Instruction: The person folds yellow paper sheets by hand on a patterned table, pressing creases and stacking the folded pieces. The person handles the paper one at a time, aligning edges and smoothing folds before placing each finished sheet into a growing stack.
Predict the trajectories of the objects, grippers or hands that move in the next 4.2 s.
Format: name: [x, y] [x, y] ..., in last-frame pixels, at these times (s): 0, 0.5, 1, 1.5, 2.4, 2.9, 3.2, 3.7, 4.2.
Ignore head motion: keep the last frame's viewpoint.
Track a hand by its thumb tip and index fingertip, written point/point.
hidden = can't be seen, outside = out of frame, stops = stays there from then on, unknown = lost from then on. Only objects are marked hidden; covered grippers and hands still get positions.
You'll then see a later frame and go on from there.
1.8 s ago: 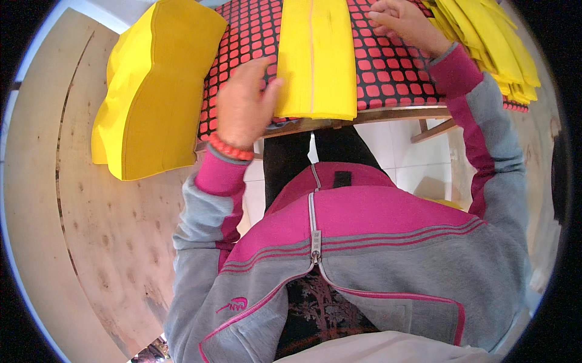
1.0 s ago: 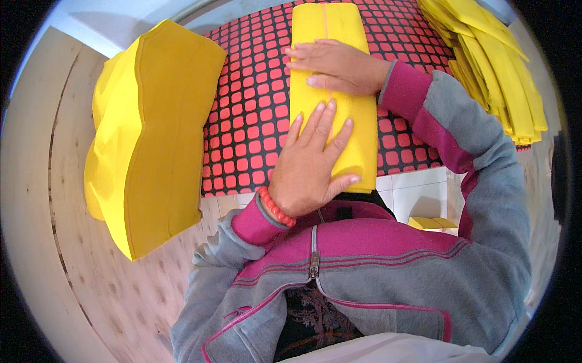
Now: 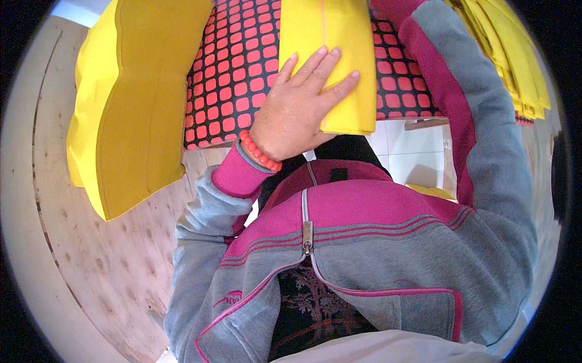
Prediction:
folded yellow paper strip with pink line: [326, 32] [326, 32] [326, 32] [326, 32] [326, 32] [326, 32] [320, 42] [301, 62] [281, 127]
left hand: [333, 128]/[360, 75] [321, 153]/[339, 93] [347, 27]/outside [353, 141]/[364, 81] [274, 114]/[307, 116] [281, 114]/[312, 115] [266, 111]/[315, 111] [264, 129]/[279, 111] [221, 193]/[225, 171]

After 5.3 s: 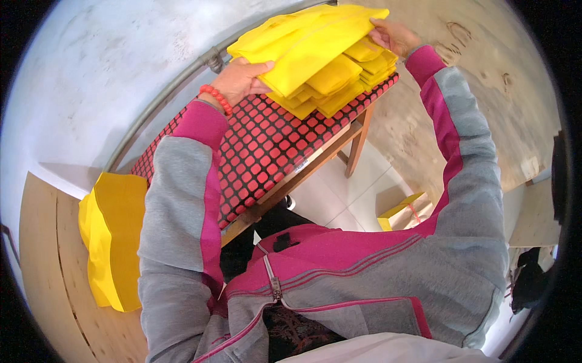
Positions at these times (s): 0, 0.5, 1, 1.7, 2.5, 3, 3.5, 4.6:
folded yellow paper strip with pink line: [323, 45] [325, 49] [325, 51] [303, 56] stops
left hand: [270, 64]/[275, 57] [269, 63]/[277, 65] [269, 64]/[274, 67] [269, 64]/[257, 50] [299, 79]/[292, 60] [272, 195]/[256, 168] [241, 274]/[241, 272] [237, 265]/[241, 261]
right hand: [366, 17]/[364, 22] [375, 28]/[372, 31] [378, 29]/[374, 31] [313, 35]/[310, 25] [332, 30]/[329, 26] [281, 164]/[255, 162] [251, 253]/[248, 256] [215, 192]/[216, 180]

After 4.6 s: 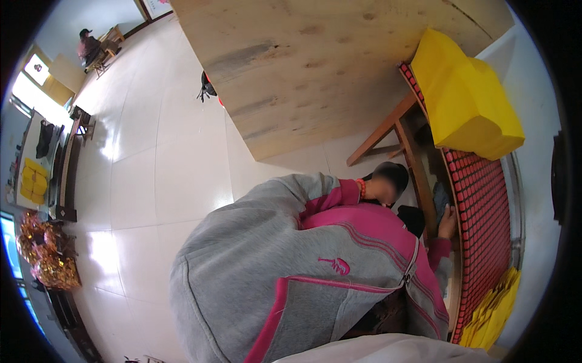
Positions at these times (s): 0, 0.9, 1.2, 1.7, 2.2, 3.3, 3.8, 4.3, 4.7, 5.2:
left hand: [391, 195]/[391, 200] [386, 192]/[385, 196] [377, 180]/[377, 185] [375, 179]/[373, 183] [376, 180]/[375, 183] [375, 179]/[375, 183] [377, 180]/[377, 184] [376, 177]/[376, 182] [373, 169]/[374, 173] [425, 84]/[427, 88]
right hand: [448, 205]/[451, 206] [440, 209]/[450, 210] [432, 210]/[438, 209] [423, 209]/[432, 207] [414, 209]/[426, 210] [431, 206]/[439, 205] [431, 203]/[437, 203] [431, 210]/[435, 209] [414, 233]/[418, 238] [498, 192]/[500, 185]

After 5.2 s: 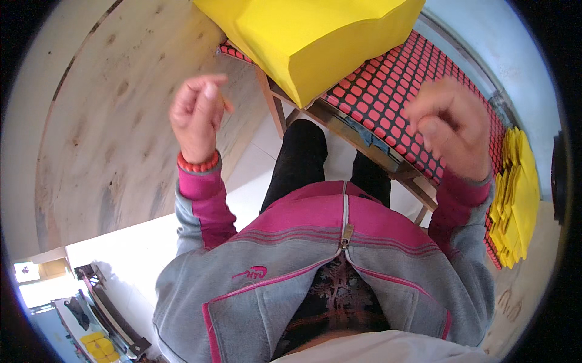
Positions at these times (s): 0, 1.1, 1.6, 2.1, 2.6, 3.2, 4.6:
thin bunch of yellow paper sheets: [296, 14] [296, 14] [325, 19] [319, 13] stops
left hand: [212, 86]/[225, 80] [261, 23]/[278, 18] [254, 26]/[269, 15] [242, 39]/[263, 29] [266, 31]/[266, 25] [250, 38]/[261, 33] [255, 31]/[251, 24]
right hand: [406, 141]/[406, 124] [320, 48]/[326, 29] [316, 51]/[303, 35] [312, 37]/[308, 31] [315, 32]/[317, 19] [313, 36]/[312, 27] [309, 38]/[318, 22]

